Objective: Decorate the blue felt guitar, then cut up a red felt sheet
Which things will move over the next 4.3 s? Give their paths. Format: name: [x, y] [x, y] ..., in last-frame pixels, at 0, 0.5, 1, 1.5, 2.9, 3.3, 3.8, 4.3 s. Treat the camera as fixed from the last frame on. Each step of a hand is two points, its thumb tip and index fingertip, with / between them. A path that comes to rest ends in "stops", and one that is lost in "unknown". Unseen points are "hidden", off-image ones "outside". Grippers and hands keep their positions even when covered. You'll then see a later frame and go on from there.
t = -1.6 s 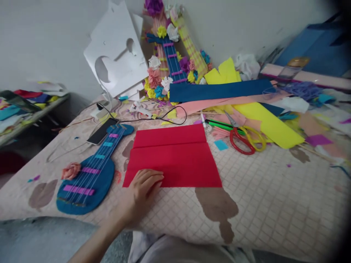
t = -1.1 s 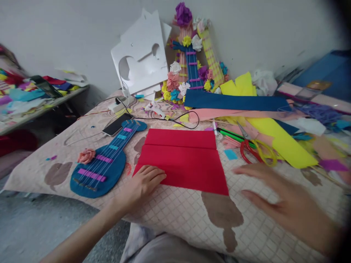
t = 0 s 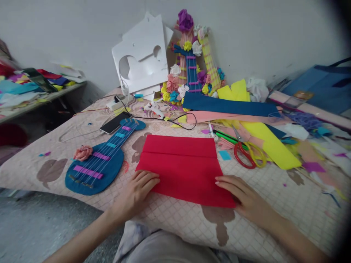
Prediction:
red felt sheet: [182, 168] [180, 156] [181, 160] [180, 160] [182, 160] [183, 165] [181, 161] [181, 159]
left hand: [152, 187]/[161, 182] [140, 165]/[142, 162] [141, 163]/[139, 152] [140, 167]/[138, 154] [159, 175]/[161, 154] [149, 176]/[156, 166] [142, 169]/[142, 159] [197, 203]/[207, 184]
right hand: [234, 195]/[217, 186] [220, 171]/[218, 171] [221, 172]/[221, 158] [222, 175]/[221, 161] [223, 185]/[221, 180] [232, 191]/[225, 192] [227, 177]/[225, 168] [244, 152]/[251, 149]

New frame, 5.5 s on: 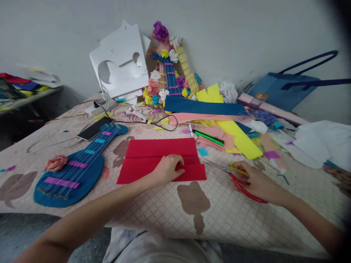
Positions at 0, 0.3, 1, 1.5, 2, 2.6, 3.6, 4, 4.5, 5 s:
red and yellow handled scissors: [236, 176] [239, 180] [237, 183] [234, 183] [233, 182] [234, 183] [232, 182] [232, 184] stops
left hand: [182, 170]/[183, 167] [181, 169]/[183, 166] [181, 168]/[182, 166] [193, 171]/[199, 170] [193, 181]/[207, 175] [192, 181]/[206, 175] [191, 179]/[205, 175] [191, 179]/[205, 176] [189, 176]/[204, 172] [189, 177]/[203, 172]
right hand: [233, 182]/[232, 168] [240, 186]/[237, 173] [238, 189]/[234, 177] [235, 189]/[231, 176] [237, 188]/[233, 179] [236, 189]/[237, 182] [234, 187]/[236, 183] [233, 187]/[235, 182] [234, 187]/[237, 184] [233, 186]/[234, 183]

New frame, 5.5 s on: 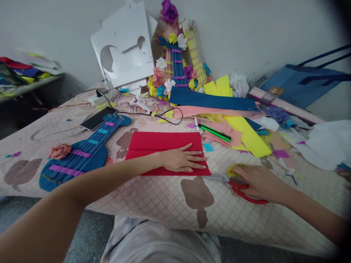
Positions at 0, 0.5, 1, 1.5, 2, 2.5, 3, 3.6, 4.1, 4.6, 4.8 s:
red and yellow handled scissors: [233, 180] [230, 180] [229, 181] [224, 180] [225, 181] [220, 181] [220, 181] [218, 183] [217, 183] [213, 183] [213, 183]
left hand: [193, 173]/[206, 170] [192, 172]/[206, 169] [192, 172]/[206, 170] [192, 172]/[206, 170] [192, 173]/[205, 170] [193, 172]/[206, 169] [193, 172]/[206, 169] [193, 172]/[206, 169] [185, 170]/[199, 168] [180, 170]/[195, 168] [181, 170]/[195, 168]
right hand: [234, 182]/[238, 180] [233, 183]/[235, 178] [232, 182]/[235, 180] [228, 183]/[230, 179] [229, 184]/[230, 181] [224, 184]/[224, 180] [224, 185]/[224, 181] [220, 187]/[221, 182] [221, 186]/[220, 180] [216, 186]/[215, 181] [217, 185]/[216, 180]

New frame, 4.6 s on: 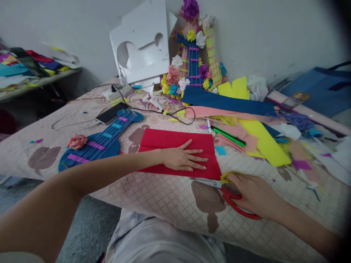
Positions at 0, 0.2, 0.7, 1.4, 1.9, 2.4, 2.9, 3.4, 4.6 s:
red and yellow handled scissors: [225, 188] [225, 188] [220, 186] [217, 186] [214, 185] [208, 183] [208, 184] [202, 183] [196, 182]
left hand: [192, 171]/[207, 171] [193, 171]/[207, 171] [186, 167]/[202, 166] [185, 166]/[201, 165] [185, 166]/[200, 166] [179, 165]/[193, 163] [179, 165]/[193, 163] [179, 165]/[193, 163] [172, 162]/[187, 159]
right hand: [228, 192]/[228, 186] [229, 191]/[228, 185] [222, 194]/[221, 183] [220, 195]/[218, 183] [217, 192]/[216, 183] [208, 194]/[209, 180] [209, 194]/[210, 181] [204, 192]/[205, 181] [200, 186]/[199, 181]

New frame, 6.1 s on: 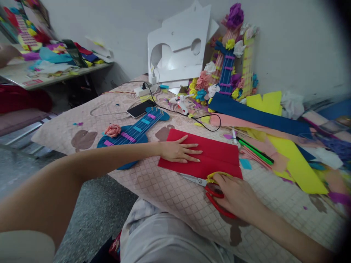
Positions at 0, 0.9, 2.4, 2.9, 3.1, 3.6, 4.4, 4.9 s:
red and yellow handled scissors: [210, 186] [205, 183] [196, 180] [192, 177] [192, 177] [188, 176] [191, 183] [208, 199]
right hand: [213, 191]/[214, 186] [206, 189]/[209, 183] [198, 185]/[200, 178] [194, 182]/[197, 177] [195, 183]/[196, 176] [190, 181]/[193, 174] [196, 189]/[196, 183] [223, 202]/[216, 191]

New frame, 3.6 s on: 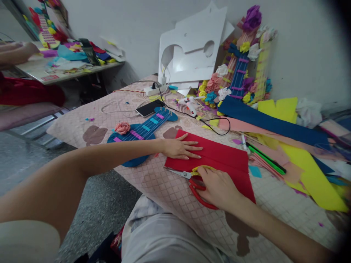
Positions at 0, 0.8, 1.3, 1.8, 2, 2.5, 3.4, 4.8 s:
red felt sheet: [212, 160] [212, 160] [212, 160] [212, 160] [212, 160] [212, 160] [214, 161] [213, 151]
red and yellow handled scissors: [194, 178] [197, 186] [214, 203] [216, 204] [216, 204] [216, 204] [214, 203] [221, 198]
narrow red felt strip: hidden hidden [208, 172] [211, 172] [220, 146] [229, 135] [236, 138] [236, 138]
left hand: [188, 160]/[203, 159] [189, 160]/[202, 159] [196, 164]/[196, 159] [196, 156]/[194, 153] [200, 135]/[199, 134] [202, 126]/[204, 122] [192, 155]/[192, 153] [215, 117]/[218, 120]
right hand: [196, 184]/[200, 177] [202, 192]/[202, 186] [231, 209]/[224, 196] [238, 173]/[239, 173] [250, 151]/[250, 149] [257, 132]/[255, 130] [231, 218]/[222, 195] [247, 206]/[229, 193]

